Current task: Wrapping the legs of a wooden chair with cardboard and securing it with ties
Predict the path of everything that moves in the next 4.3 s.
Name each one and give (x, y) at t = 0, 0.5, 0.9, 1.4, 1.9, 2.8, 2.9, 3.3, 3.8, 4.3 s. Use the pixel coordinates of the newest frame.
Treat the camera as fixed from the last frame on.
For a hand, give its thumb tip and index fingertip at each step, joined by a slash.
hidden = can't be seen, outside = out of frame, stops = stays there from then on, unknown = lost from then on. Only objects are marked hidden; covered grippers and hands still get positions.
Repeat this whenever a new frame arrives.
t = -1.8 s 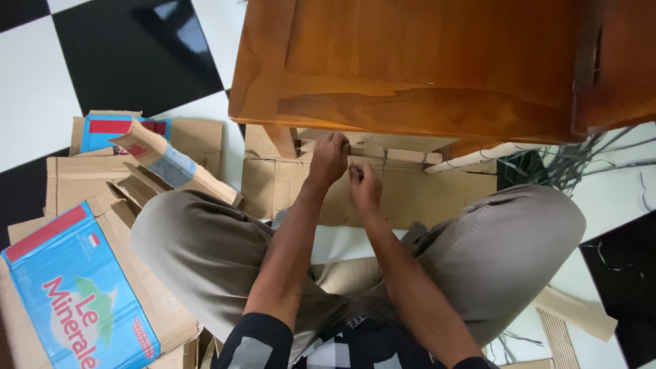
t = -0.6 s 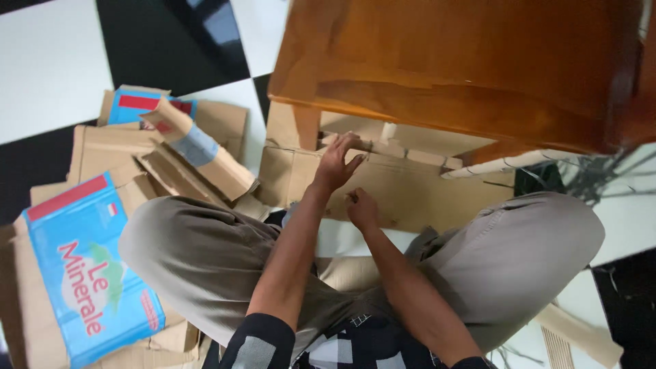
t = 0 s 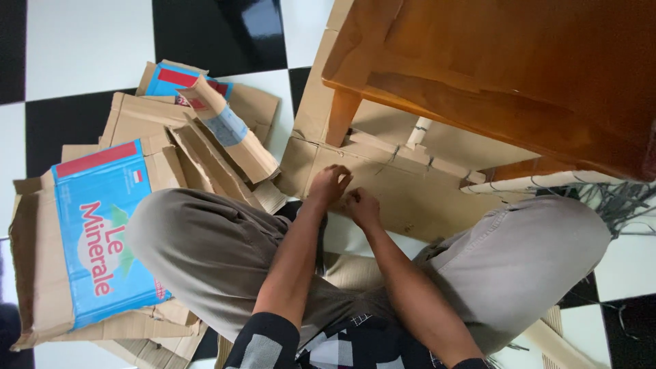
bundle of grey plastic ties: (620, 205) (620, 205) (620, 205) (620, 205) (620, 205) (625, 217) (626, 213) (594, 197) (591, 201) (590, 200)
left hand: (349, 178)/(349, 174) (387, 194)/(387, 192) (447, 223)/(441, 218) (452, 230)/(450, 222) (438, 231)/(447, 211) (433, 231)/(442, 210) (432, 231)/(440, 210) (437, 228)/(441, 208) (435, 229)/(439, 208) (442, 227)/(446, 223)
right hand: (349, 197)/(351, 196) (388, 204)/(386, 205) (437, 230)/(434, 230) (488, 239)/(487, 238) (536, 242)/(557, 250) (552, 240)/(550, 246) (552, 233)/(545, 236) (511, 226)/(504, 227) (491, 235)/(487, 233) (458, 226)/(455, 231)

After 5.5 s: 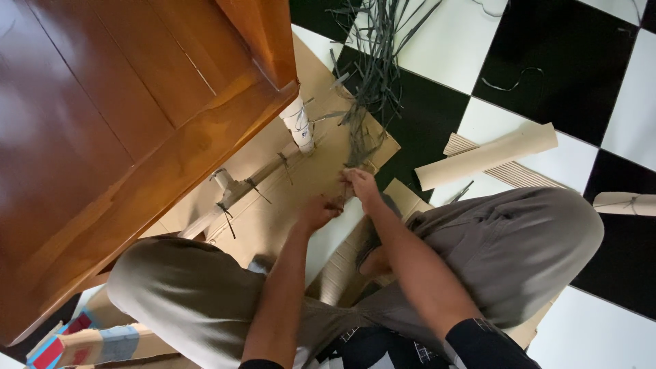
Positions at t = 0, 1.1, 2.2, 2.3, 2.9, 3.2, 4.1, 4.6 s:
bundle of grey plastic ties: (376, 72) (391, 70) stops
long grey plastic tie: (343, 190) (388, 166) (363, 192) (363, 180) (367, 184) (409, 172) (570, 136) (507, 172)
left hand: (340, 212)/(339, 209) (328, 234)/(325, 234) (359, 208)/(361, 204) (354, 192)/(354, 190) (339, 161)/(348, 168) (361, 182)/(364, 185) (372, 198)/(371, 188) (370, 211)/(371, 191)
right hand: (348, 168)/(343, 169) (460, 99)/(455, 89) (369, 166)/(367, 175) (379, 167)/(377, 176) (391, 204)/(394, 208) (463, 162)/(461, 158) (531, 140)/(540, 134) (475, 152)/(478, 150)

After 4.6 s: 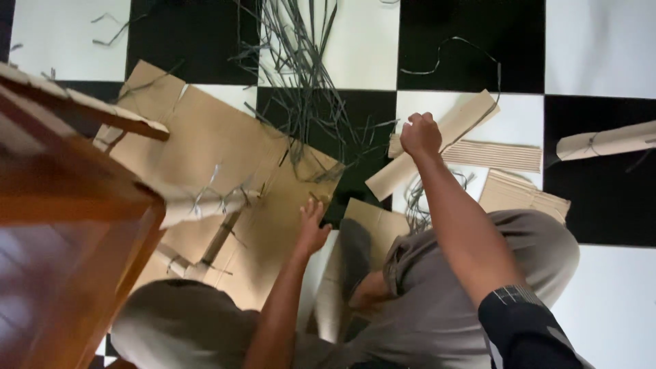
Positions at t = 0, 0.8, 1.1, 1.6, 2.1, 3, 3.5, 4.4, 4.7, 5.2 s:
short grey plastic tie: (438, 59) (447, 58) (419, 60) (269, 220) (189, 328) outside outside outside outside outside
left hand: (330, 227)/(323, 206) (333, 218)/(328, 194) (327, 208)/(320, 188) (281, 234)/(274, 225) (237, 278)/(237, 271) (134, 346)/(124, 344) (183, 301)/(161, 300) (171, 301)/(176, 300) (144, 331)/(145, 322) (154, 352)/(140, 347)
right hand: (407, 126)/(410, 123) (411, 100)/(412, 88) (366, 99)/(366, 99) (254, 238)/(259, 228) (214, 285)/(225, 266) (224, 309)/(233, 304) (165, 317)/(172, 317) (182, 301)/(185, 305) (199, 306)/(182, 303) (173, 335)/(174, 330)

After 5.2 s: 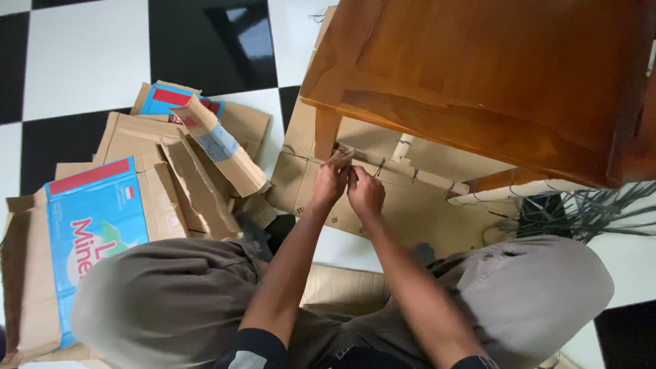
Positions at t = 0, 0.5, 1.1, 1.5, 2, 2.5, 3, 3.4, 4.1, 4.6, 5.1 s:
short grey plastic tie: (348, 167) (348, 166) (349, 162) (352, 157) (358, 150) (362, 154) (358, 160) stops
left hand: (349, 166)/(355, 154) (346, 160)/(342, 154) (349, 166)/(347, 161) (349, 167)/(349, 162) (351, 164)/(356, 148) (349, 171)/(359, 148) (352, 169)/(360, 147) (352, 168)/(361, 147) (356, 172)/(355, 173) (356, 174)/(355, 177) (356, 177)/(359, 176)
right hand: (352, 174)/(352, 171) (351, 177)/(350, 176) (349, 172)/(347, 173) (351, 168)/(348, 169) (367, 134)/(374, 139) (383, 142)/(375, 153) (356, 169)/(351, 168) (354, 170)/(355, 170) (352, 182)/(350, 189) (359, 164)/(362, 164) (358, 163)/(361, 162)

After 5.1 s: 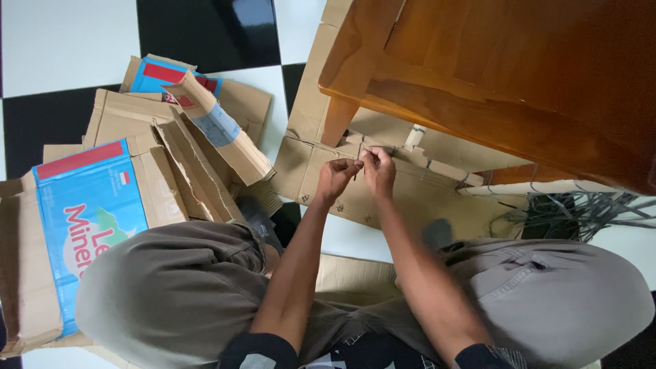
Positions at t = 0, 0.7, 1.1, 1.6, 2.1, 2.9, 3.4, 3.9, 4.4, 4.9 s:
short grey plastic tie: (360, 154) (359, 148) (357, 147) (356, 148) (358, 149) (356, 148) (355, 148) (356, 145) stops
left hand: (358, 168)/(360, 167) (352, 162)/(351, 159) (357, 155)/(353, 157) (348, 147)/(356, 149) (353, 150)/(358, 149) (350, 149)/(351, 150) (355, 151)/(353, 154) (351, 142)/(350, 145) (352, 137)/(350, 139) (354, 144)/(350, 136)

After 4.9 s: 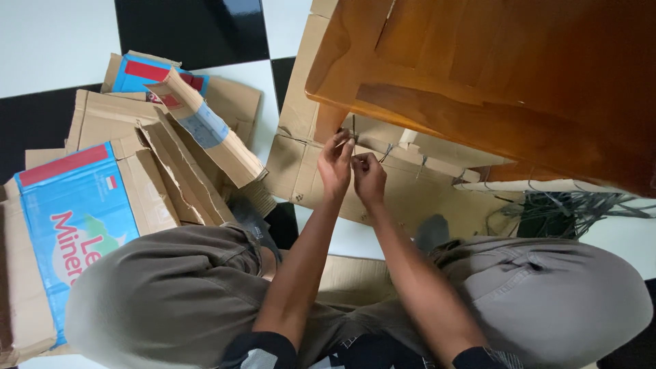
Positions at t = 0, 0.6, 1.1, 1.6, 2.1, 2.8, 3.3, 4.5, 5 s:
right hand: (355, 160)/(355, 160) (355, 158)/(357, 160) (363, 140)/(366, 143) (363, 148)/(367, 151) (360, 151)/(363, 150) (358, 152)/(356, 148) (356, 147)/(354, 145) (361, 143)/(360, 139) (361, 143)/(359, 140)

